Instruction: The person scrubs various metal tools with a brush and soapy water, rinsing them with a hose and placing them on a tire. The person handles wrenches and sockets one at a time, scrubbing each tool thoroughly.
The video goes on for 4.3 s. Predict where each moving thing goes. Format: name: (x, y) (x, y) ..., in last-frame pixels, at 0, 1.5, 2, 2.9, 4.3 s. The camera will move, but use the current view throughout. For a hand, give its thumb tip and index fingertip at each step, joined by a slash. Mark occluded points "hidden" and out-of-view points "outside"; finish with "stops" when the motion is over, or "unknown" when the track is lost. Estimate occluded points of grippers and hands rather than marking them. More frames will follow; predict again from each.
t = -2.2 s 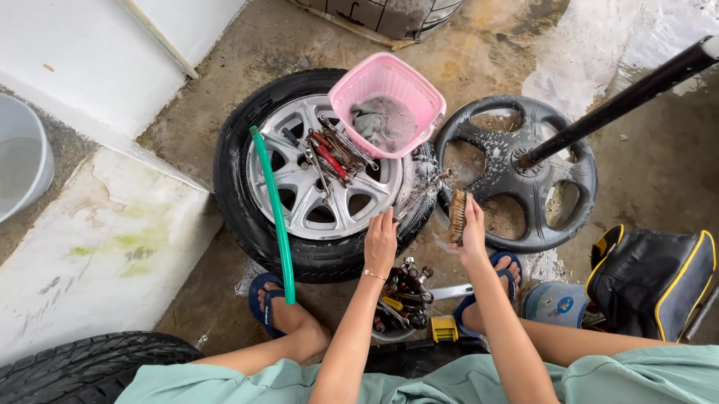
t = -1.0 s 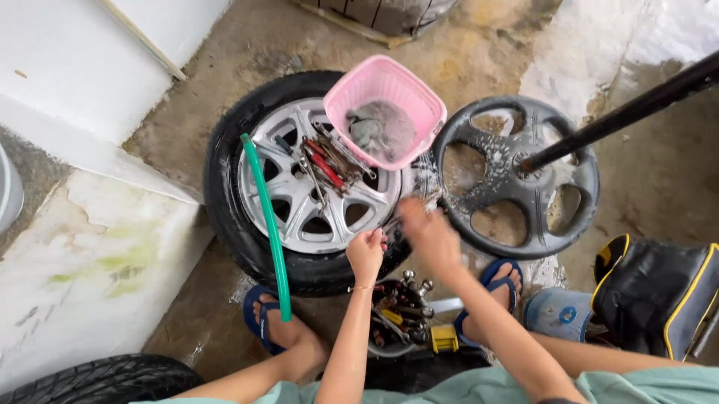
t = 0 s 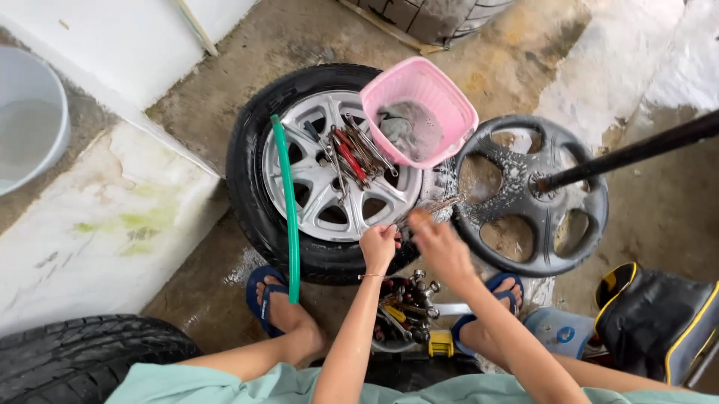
wooden scrub brush: (420, 223) (479, 209) (478, 232) (428, 195) (444, 198)
long steel ring wrench: (418, 215) (424, 220) (422, 223) (399, 221) (409, 223)
left hand: (396, 228)/(394, 231) (387, 232)/(388, 233) (419, 221)/(426, 211) (411, 217)/(415, 213) (419, 219)/(423, 223)
right hand: (414, 234)/(410, 216) (473, 206)/(479, 193) (492, 222)/(488, 224) (421, 205)/(421, 186) (439, 204)/(447, 191)

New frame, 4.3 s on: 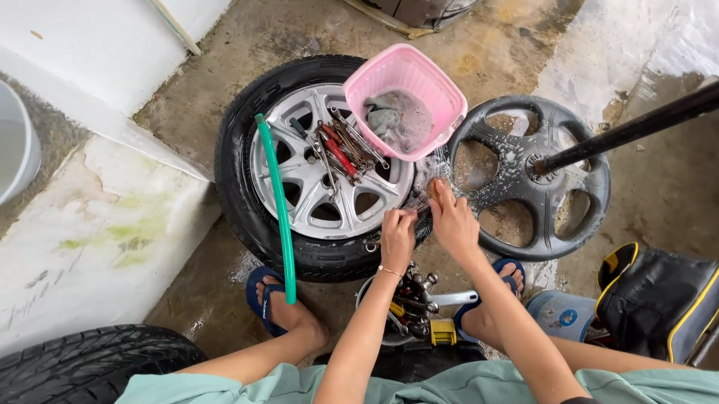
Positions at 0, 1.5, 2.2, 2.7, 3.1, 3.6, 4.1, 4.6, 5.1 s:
wooden scrub brush: (437, 193) (428, 213) (436, 224) (452, 204) (430, 187) (444, 190) (433, 251) (415, 259) (417, 123)
long steel ring wrench: (402, 220) (402, 219) (390, 211) (409, 225) (404, 232) (406, 227) (413, 296) (406, 303) hidden
left hand: (412, 216)/(416, 219) (397, 217)/(399, 223) (384, 209)/(383, 211) (418, 220)/(424, 218) (407, 247)/(407, 238) (404, 242)/(408, 236) (411, 318)/(405, 314) (394, 325)/(400, 313) (335, 186)/(320, 180)
right hand: (432, 200)/(440, 186) (416, 226)/(418, 207) (429, 228)/(437, 216) (451, 199)/(456, 193) (427, 190)/(430, 179) (438, 198)/(446, 183) (432, 243)/(438, 226) (416, 253)/(420, 236) (410, 138)/(429, 120)

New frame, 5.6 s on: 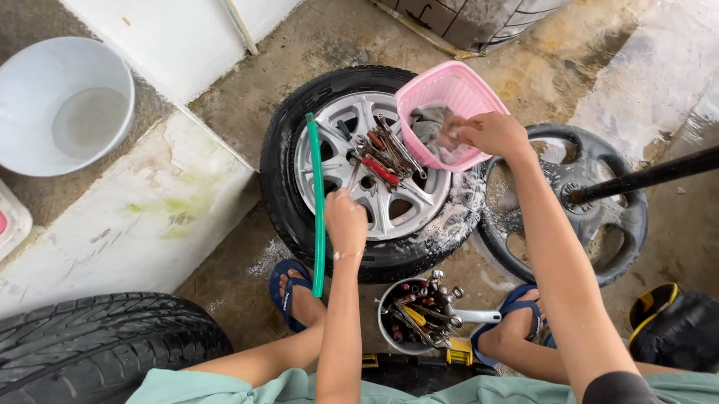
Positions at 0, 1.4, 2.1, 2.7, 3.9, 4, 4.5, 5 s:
wooden scrub brush: (454, 132) (482, 207) (465, 223) (499, 224) (475, 206) (449, 217) (452, 219) (443, 226)
slim steel wrench: (353, 180) (447, 224) (440, 228) (446, 223) (443, 220) (434, 224) (439, 223) (449, 220)
left hand: (350, 202)/(351, 198) (431, 237)/(424, 241) (424, 240)/(420, 237) (425, 240)/(421, 242) (427, 232)/(425, 230) stops
right hand: (458, 139)/(465, 133) (474, 216)/(481, 198) (469, 227)/(461, 211) (500, 218)/(511, 208) (464, 214)/(473, 193) (442, 226)/(446, 205) (444, 230)/(445, 214) (434, 236)/(438, 218)

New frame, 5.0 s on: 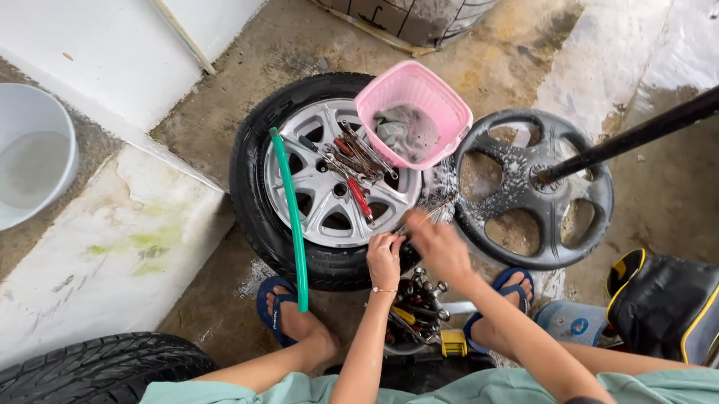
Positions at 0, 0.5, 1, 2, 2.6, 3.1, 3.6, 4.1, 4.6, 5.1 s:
wooden scrub brush: (417, 226) (478, 210) (439, 216) (429, 213) (455, 189) (453, 201) (455, 206) (450, 195) (486, 226) (453, 215)
slim steel wrench: (421, 219) (411, 222) (419, 217) (409, 218) (425, 215) (420, 217) (422, 214) (422, 210) (414, 211) (404, 225)
left hand: (404, 237)/(398, 237) (387, 237)/(386, 238) (410, 223)/(414, 217) (409, 222)/(409, 221) (405, 229)/(415, 221) (400, 231)/(411, 217) (400, 231)/(411, 224) (410, 225)/(410, 227) (418, 209)/(408, 216) (413, 220)/(404, 227)
right hand: (409, 237)/(410, 219) (475, 203)/(487, 188) (430, 231)/(429, 211) (421, 228)/(416, 211) (449, 197)/(453, 178) (451, 206)/(454, 183) (447, 216)/(455, 206) (442, 201)/(449, 180) (485, 217)/(495, 202) (447, 217)/(453, 198)

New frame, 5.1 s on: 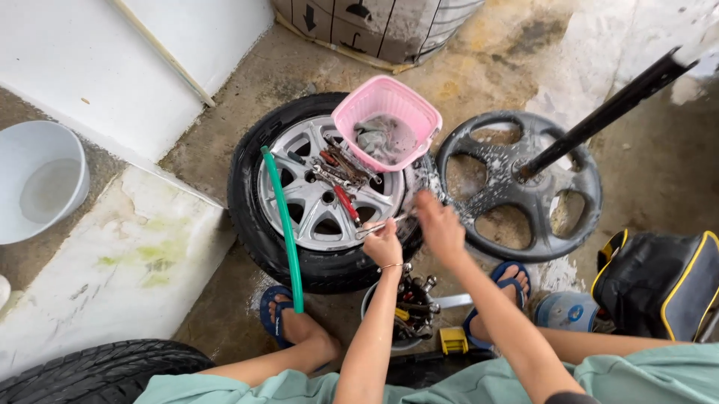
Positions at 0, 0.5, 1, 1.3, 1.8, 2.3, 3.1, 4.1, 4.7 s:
wooden scrub brush: (426, 209) (420, 214) (413, 213) (431, 217) (428, 212) (443, 211) (429, 208) (422, 208) (439, 202)
slim steel wrench: (384, 224) (385, 226) (386, 224) (395, 230) (386, 235) (397, 231) (398, 226) (397, 224) (371, 235)
left hand: (392, 218)/(385, 226) (391, 222)/(384, 228) (401, 219)/(393, 225) (404, 233)/(395, 237) (371, 242)/(362, 235) (381, 240)/(378, 238) (385, 244)/(384, 232) (387, 240)/(383, 235) (353, 242)/(352, 236)
right hand: (420, 212)/(424, 193) (414, 223)/(416, 206) (406, 221)/(408, 206) (423, 223)/(426, 208) (421, 220)/(426, 204) (436, 219)/(444, 203) (421, 216)/(424, 199) (417, 219)/(418, 200) (429, 198)/(437, 187)

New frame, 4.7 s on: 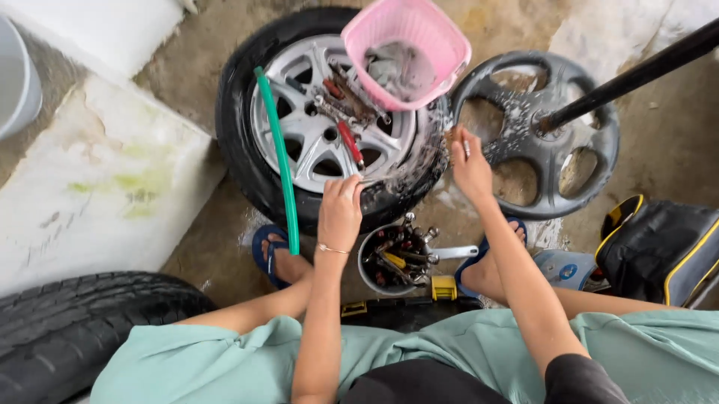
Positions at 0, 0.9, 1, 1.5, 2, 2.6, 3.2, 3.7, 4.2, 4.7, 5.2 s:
wooden scrub brush: (458, 148) (398, 190) (397, 190) (412, 45) (413, 55) (441, 141) (441, 135) (449, 148) (464, 163) (437, 164) (432, 148)
slim steel wrench: (382, 180) (400, 249) hidden hidden hidden hidden hidden hidden hidden hidden hidden
red-handled wrench: (349, 141) (349, 141) (349, 141) (346, 136) (372, 164) (411, 164) (410, 164) (416, 137) (408, 169) (407, 176) (406, 170)
left hand: (362, 185)/(360, 179) (400, 261)/(396, 258) (393, 230)/(388, 230) (354, 146)/(346, 153) (367, 165)/(370, 171) (406, 176)/(402, 170) (405, 175)/(401, 170) (417, 153)/(414, 149) (403, 173)/(391, 169) (405, 180)/(397, 174) (403, 176)/(395, 168)
right hand: (449, 143)/(459, 130) (399, 184)/(402, 166) (400, 182)/(403, 169) (410, 59)/(419, 48) (418, 49)/(419, 31) (433, 147)/(441, 129) (435, 137)/(442, 120) (453, 132)/(458, 122) (476, 149)/(478, 141) (433, 168)/(433, 150) (423, 156)/(425, 136)

